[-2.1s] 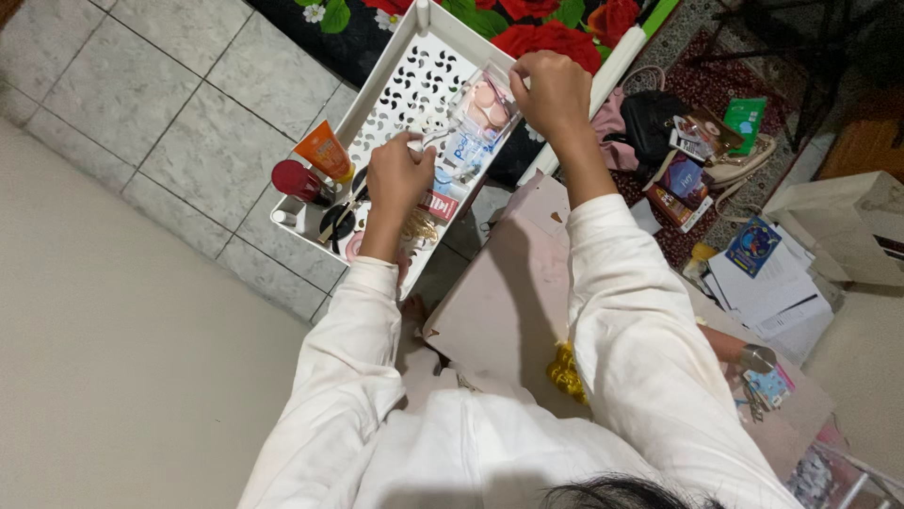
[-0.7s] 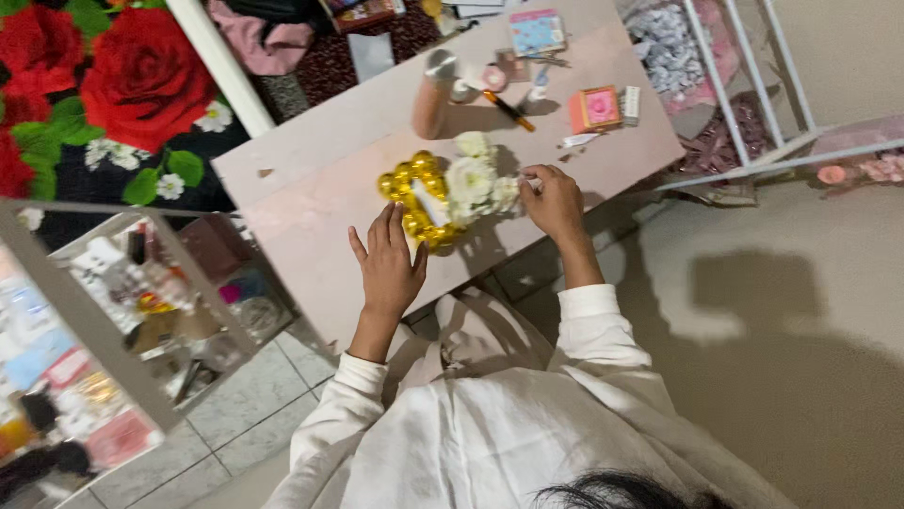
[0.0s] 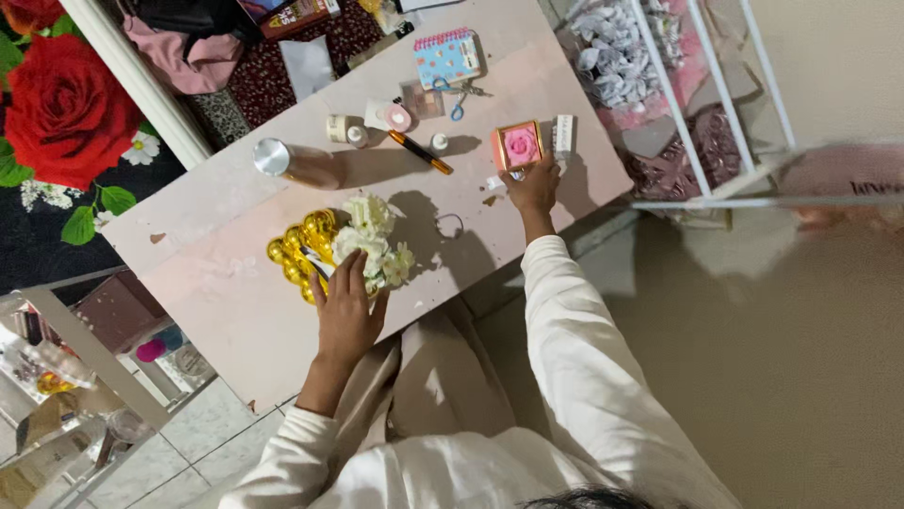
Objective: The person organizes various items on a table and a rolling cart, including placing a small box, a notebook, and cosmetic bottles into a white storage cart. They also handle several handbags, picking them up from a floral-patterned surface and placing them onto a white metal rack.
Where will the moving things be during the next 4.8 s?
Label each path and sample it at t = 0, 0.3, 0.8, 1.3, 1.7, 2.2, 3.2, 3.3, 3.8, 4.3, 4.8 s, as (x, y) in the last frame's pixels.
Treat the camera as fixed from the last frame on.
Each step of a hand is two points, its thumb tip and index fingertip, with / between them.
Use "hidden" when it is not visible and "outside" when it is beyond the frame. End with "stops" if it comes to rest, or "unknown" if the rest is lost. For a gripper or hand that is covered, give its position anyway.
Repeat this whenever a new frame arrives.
pink rose gift box: (518, 146) (514, 145) (497, 146) (212, 368) (179, 428) (197, 418) (226, 445) (218, 427) (181, 403) (164, 393) (165, 390)
left hand: (385, 291)/(361, 255) (381, 280)/(356, 245) (364, 286)/(336, 251) (222, 372)/(206, 352) (167, 446)/(181, 428) (192, 438)/(205, 424) (230, 453)/(236, 448) (220, 435)/(230, 434) (184, 413)/(194, 406) (168, 400)/(187, 394) (170, 393)/(174, 408)
right hand: (501, 177)/(547, 154) (489, 167)/(539, 133) (472, 171)/(531, 135) (222, 399)/(170, 347) (158, 415)/(174, 399) (184, 407)/(191, 395) (217, 454)/(219, 442) (223, 441)/(216, 433) (185, 420)/(184, 398) (179, 410)/(182, 388) (179, 398)/(188, 385)

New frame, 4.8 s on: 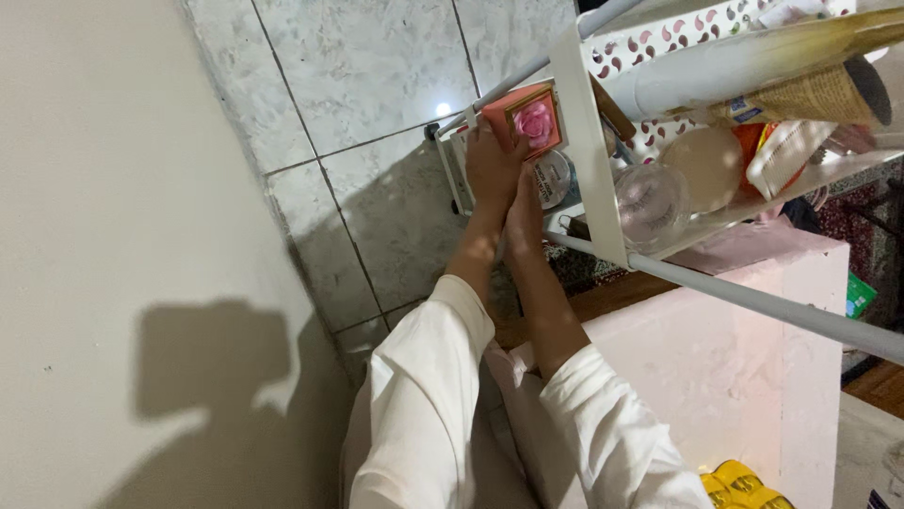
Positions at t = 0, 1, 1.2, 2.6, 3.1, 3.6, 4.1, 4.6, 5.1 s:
left hand: (526, 136)/(483, 113) (421, 257)/(384, 240) (470, 396)/(473, 343) outside outside outside outside outside outside
right hand: (532, 170)/(517, 160) (501, 218)/(507, 204) (519, 441)/(506, 326) outside outside outside outside outside outside

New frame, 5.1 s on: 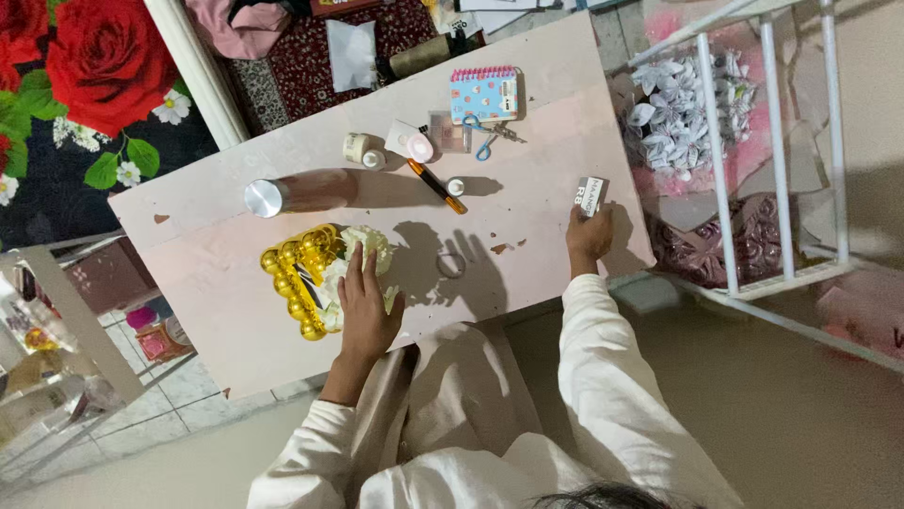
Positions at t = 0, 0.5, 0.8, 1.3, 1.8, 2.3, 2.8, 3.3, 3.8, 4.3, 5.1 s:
small white tube: (499, 239) (494, 242) (409, 286) (295, 345) (163, 417) (83, 428) outside outside outside outside outside
small gray and white carton: (589, 195) (470, 226) (372, 281) (262, 363) (130, 439) (56, 457) outside outside outside outside outside
left hand: (401, 297)/(372, 253) (390, 319)/(350, 278) (372, 345)/(309, 301) (257, 412)/(168, 398) (107, 492)/(22, 486) outside outside outside outside outside outside
right hand: (575, 208)/(596, 210) (467, 249)/(476, 235) (376, 306)/(381, 282) (261, 387)/(262, 366) (118, 470)/(131, 450) (45, 485)/(50, 467) outside outside outside outside outside

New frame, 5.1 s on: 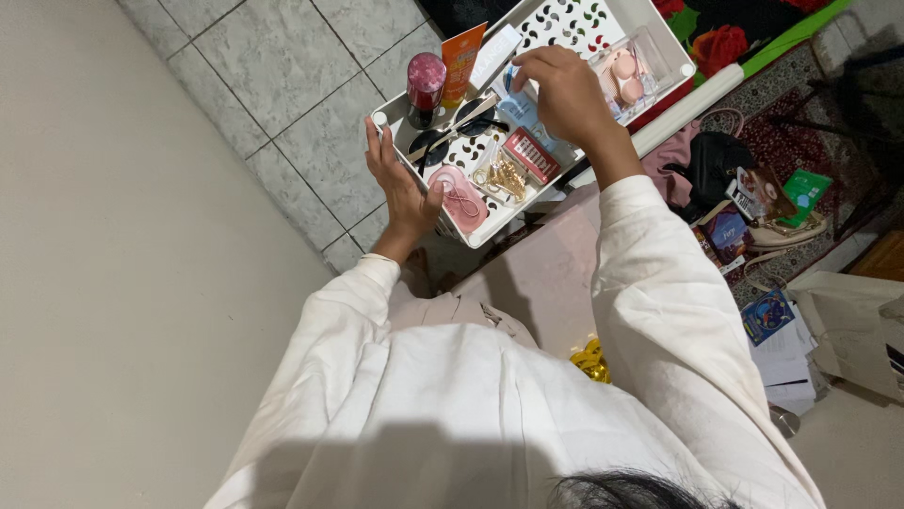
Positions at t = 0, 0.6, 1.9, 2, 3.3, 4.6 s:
small pink and white pump bottle: hidden hidden (776, 462) (776, 462) hidden outside
left hand: (440, 181)/(384, 127) (463, 197)/(423, 164) (612, 410)/(640, 384) (619, 420)/(646, 394) (673, 472)/(687, 444) (710, 488)/(722, 456)
right hand: (542, 83)/(522, 87) (632, 222)/(615, 221) outside outside (708, 404)/(731, 377) (806, 504)/outside

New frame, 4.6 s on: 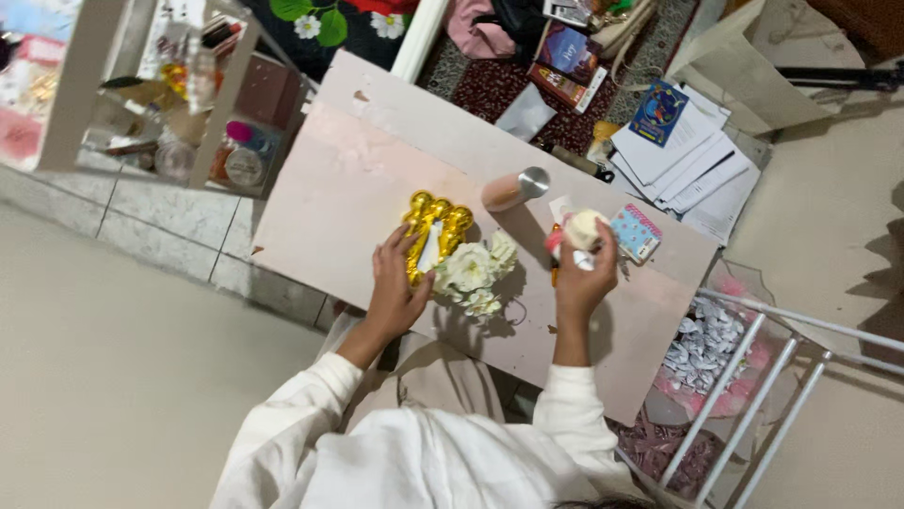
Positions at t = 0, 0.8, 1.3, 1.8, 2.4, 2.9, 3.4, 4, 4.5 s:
cream-colored jar: (583, 229) (174, 261) (151, 170) (108, 21) outside outside stops
small pink and white pump bottle: (568, 252) (179, 291) (79, 271) (13, 275) outside outside outside outside outside
left hand: (434, 272)/(417, 233) (196, 297)/(197, 266) (68, 293)/(83, 264) outside/(18, 270) outside outside outside outside outside
right hand: (564, 238)/(595, 220) (152, 288)/(155, 238) (124, 199)/(142, 151) (84, 48)/outside outside outside outside outside outside

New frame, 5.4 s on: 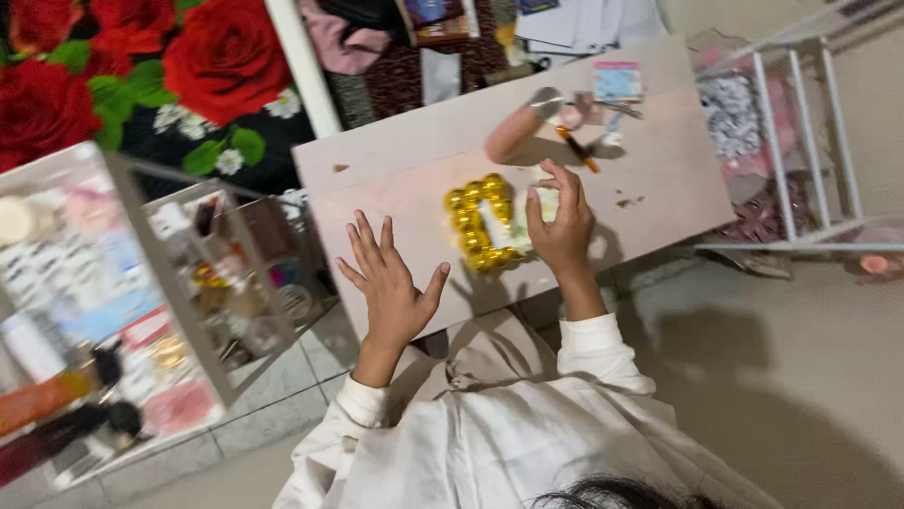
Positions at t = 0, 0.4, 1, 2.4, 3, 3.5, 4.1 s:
orange and black mascara tube: (576, 148) (576, 148) (577, 150) (612, 83) (467, 296) (378, 330) (239, 265)
round pink compact: (569, 117) (569, 117) (569, 117) (604, 80) (451, 297) (350, 367) (228, 302)
left hand: (446, 264)/(384, 217) (597, 218)/(549, 171) (579, 211)/(528, 182) (558, 204)/(510, 181) (452, 311)/(434, 294) (349, 383)/(335, 368) (300, 419)/(251, 422)
right hand: (533, 194)/(550, 163) (626, 169)/(631, 159) (564, 156)/(566, 135) (591, 94)/(607, 71) (456, 316)/(445, 278) (370, 354)/(369, 343) (243, 288)/(255, 280)

